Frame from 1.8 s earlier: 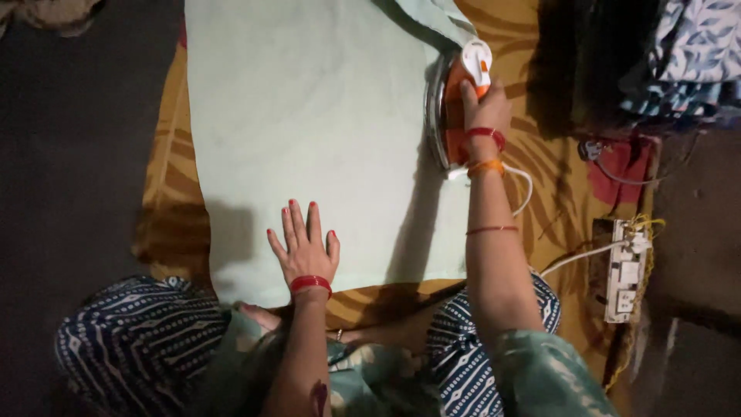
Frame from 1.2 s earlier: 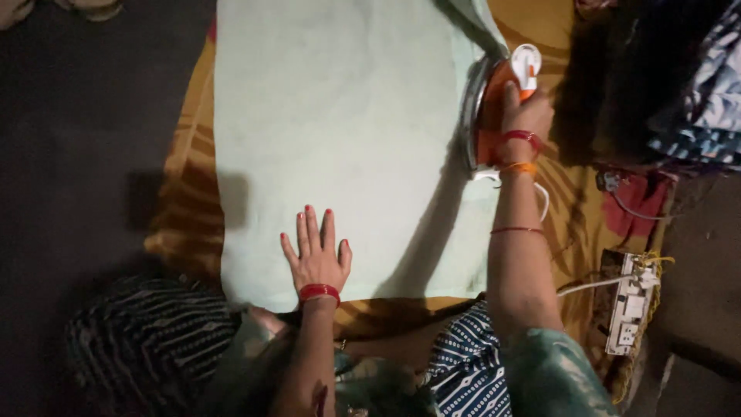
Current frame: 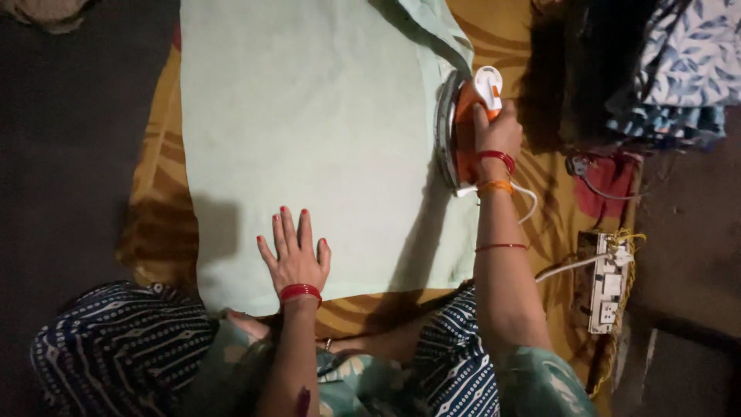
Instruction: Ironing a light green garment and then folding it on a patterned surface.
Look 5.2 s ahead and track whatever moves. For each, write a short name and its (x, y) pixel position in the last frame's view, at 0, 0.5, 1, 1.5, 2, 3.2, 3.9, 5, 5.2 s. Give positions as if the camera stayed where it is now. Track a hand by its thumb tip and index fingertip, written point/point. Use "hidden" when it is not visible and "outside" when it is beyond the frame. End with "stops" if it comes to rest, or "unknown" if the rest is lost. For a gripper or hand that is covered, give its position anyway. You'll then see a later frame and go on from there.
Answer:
orange and white electric iron: (470, 130) (469, 126) (425, 158) (362, 228) (370, 188) (305, 160) (273, 162) (294, 252) (305, 224)
left hand: (323, 243)/(305, 212) (322, 243)/(304, 213) (321, 238)/(302, 206) (290, 242)/(263, 215) (288, 243)/(270, 204) (249, 220)/(230, 186) (242, 219)/(216, 188) (255, 229)/(242, 186) (264, 238)/(246, 182)
right hand: (478, 107)/(498, 110) (474, 101)/(495, 105) (423, 139)/(442, 130) (358, 217)/(380, 208) (358, 172)/(378, 162) (301, 132)/(318, 133) (263, 133)/(286, 119) (291, 231)/(318, 234) (306, 204)/(332, 208)

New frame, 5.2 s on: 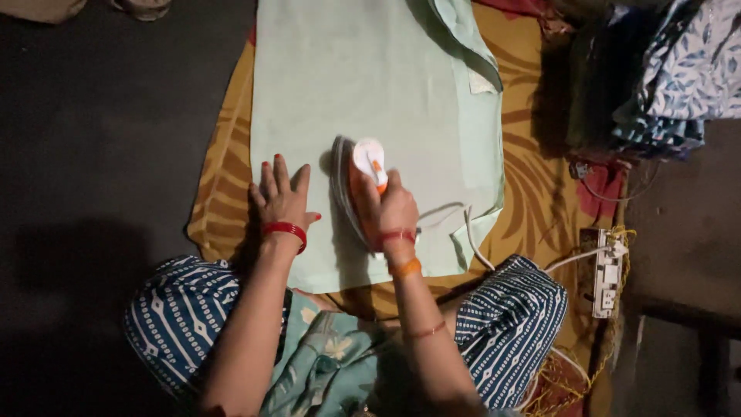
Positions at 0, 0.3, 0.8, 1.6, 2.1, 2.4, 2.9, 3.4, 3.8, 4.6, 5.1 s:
orange and white electric iron: (362, 195) (399, 148) (435, 205) (479, 210) (497, 184) (504, 208) (546, 212) (597, 184) (575, 188) (568, 187) (568, 187)
left hand: (316, 215)/(306, 165) (316, 213)/(308, 164) (320, 214)/(308, 163) (400, 224)/(400, 193) (397, 226)/(399, 195) (397, 229)/(394, 196) (399, 237)/(388, 199) (393, 237)/(383, 199) (395, 238)/(384, 200) (330, 235)/(304, 194) (296, 228)/(251, 190)
right hand: (366, 176)/(384, 182) (400, 122)/(416, 130) (443, 185)/(456, 194) (486, 195)/(497, 202) (502, 174)/(512, 171) (501, 201)/(511, 196) (562, 219)/(577, 216) (588, 201)/(615, 201) (563, 206)/(584, 210) (522, 212)/(541, 215) (476, 231)/(496, 224)

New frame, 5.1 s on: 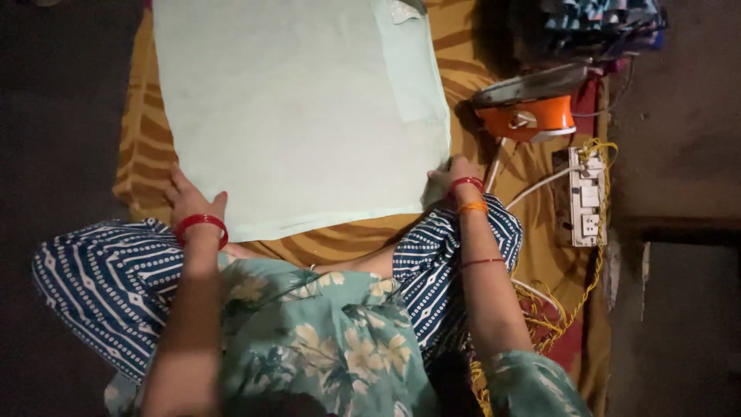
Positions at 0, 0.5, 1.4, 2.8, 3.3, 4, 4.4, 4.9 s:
light green garment: (303, 116) (300, 116) (300, 109) (280, 83) (291, 78) (294, 110) (295, 106) (295, 123)
left hand: (226, 196)/(167, 163) (232, 199)/(174, 167) (163, 161)/(155, 141) (215, 134)/(231, 94) (205, 160)/(218, 151) (228, 226)/(246, 209) (191, 144)/(195, 126) (199, 81)/(180, 54)
right hand: (430, 174)/(454, 163) (352, 192)/(350, 172) (372, 163)/(363, 155) (367, 102)/(351, 82) (403, 136)/(393, 138) (384, 201)/(384, 195) (378, 123)/(379, 121) (384, 47)/(392, 37)

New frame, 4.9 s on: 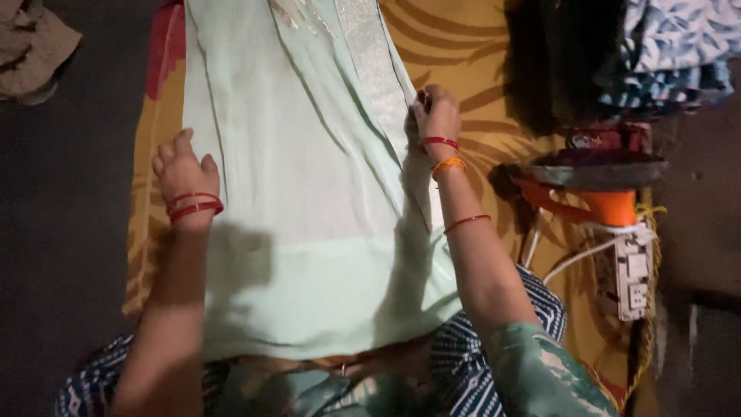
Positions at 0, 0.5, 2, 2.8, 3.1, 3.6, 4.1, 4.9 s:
light green garment: (313, 180) (299, 186) (309, 150) (308, 159) (308, 159) (310, 173) (293, 163) (303, 171)
left hand: (210, 159)/(187, 132) (151, 134)/(123, 108) (359, 240)/(334, 202) (357, 268)/(335, 220) (344, 269)/(317, 223) (241, 266)/(222, 227) (171, 200)/(163, 178) (260, 272)/(216, 228)
right hand: (416, 105)/(424, 93) (456, 82)/(466, 80) (453, 189)/(463, 172) (434, 198)/(439, 173) (419, 203)/(430, 177) (429, 231)/(420, 223) (425, 163)/(421, 151) (437, 215)/(452, 187)

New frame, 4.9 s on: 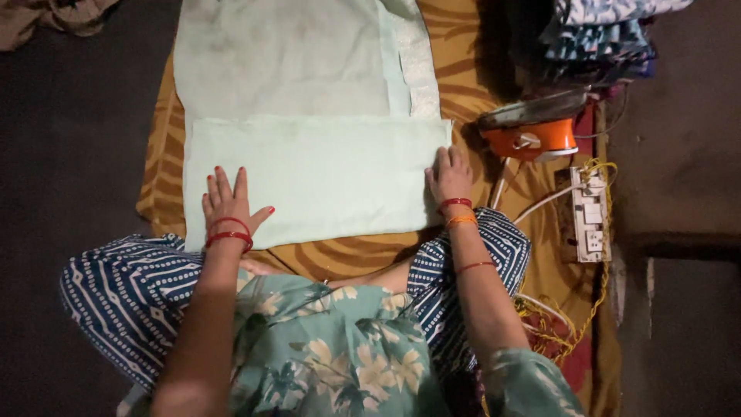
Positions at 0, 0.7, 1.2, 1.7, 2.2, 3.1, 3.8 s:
light green garment: (313, 125) (315, 118) (302, 104) (307, 114) (313, 139) (311, 112) (313, 119)
left hand: (272, 210)/(239, 167) (260, 206)/(267, 203) (272, 206)/(279, 170) (233, 187)/(245, 175) (249, 245)/(255, 239) (211, 141)/(219, 134) (229, 69)/(210, 47)
right hand: (425, 172)/(437, 149) (416, 191)/(411, 187) (389, 177)/(377, 155) (410, 170)/(401, 166) (424, 224)/(431, 220) (353, 152)/(357, 151) (383, 30)/(399, 20)

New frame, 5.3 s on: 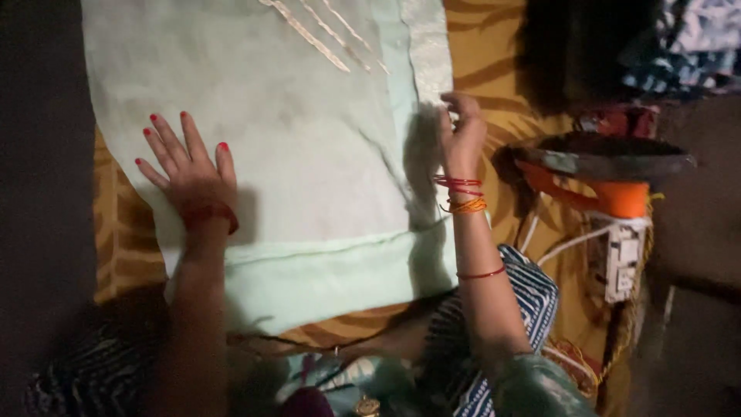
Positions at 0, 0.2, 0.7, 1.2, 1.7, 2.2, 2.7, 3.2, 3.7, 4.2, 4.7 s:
light green garment: (284, 156) (292, 155) (323, 155) (321, 153) (318, 157) (306, 151) (314, 157) (320, 159) (320, 159) (320, 159) (326, 145)
left hand: (224, 153)/(182, 120) (255, 192)/(219, 157) (277, 248)/(237, 214) (207, 241)/(154, 230) (188, 253)/(168, 244) (284, 212)/(250, 183) (289, 213)/(256, 184) (286, 210)/(251, 183) (286, 211)/(250, 183) (291, 244)/(259, 213) (355, 321)/(363, 266)
right hand: (430, 114)/(434, 97) (451, 149)/(478, 133) (461, 170)/(465, 151) (473, 157)/(482, 135) (473, 147)/(471, 134) (476, 123)/(485, 120) (474, 80)/(476, 66) (420, 117)/(434, 79) (414, 153)/(426, 114) (487, 215)/(499, 201) (478, 221)/(491, 214)

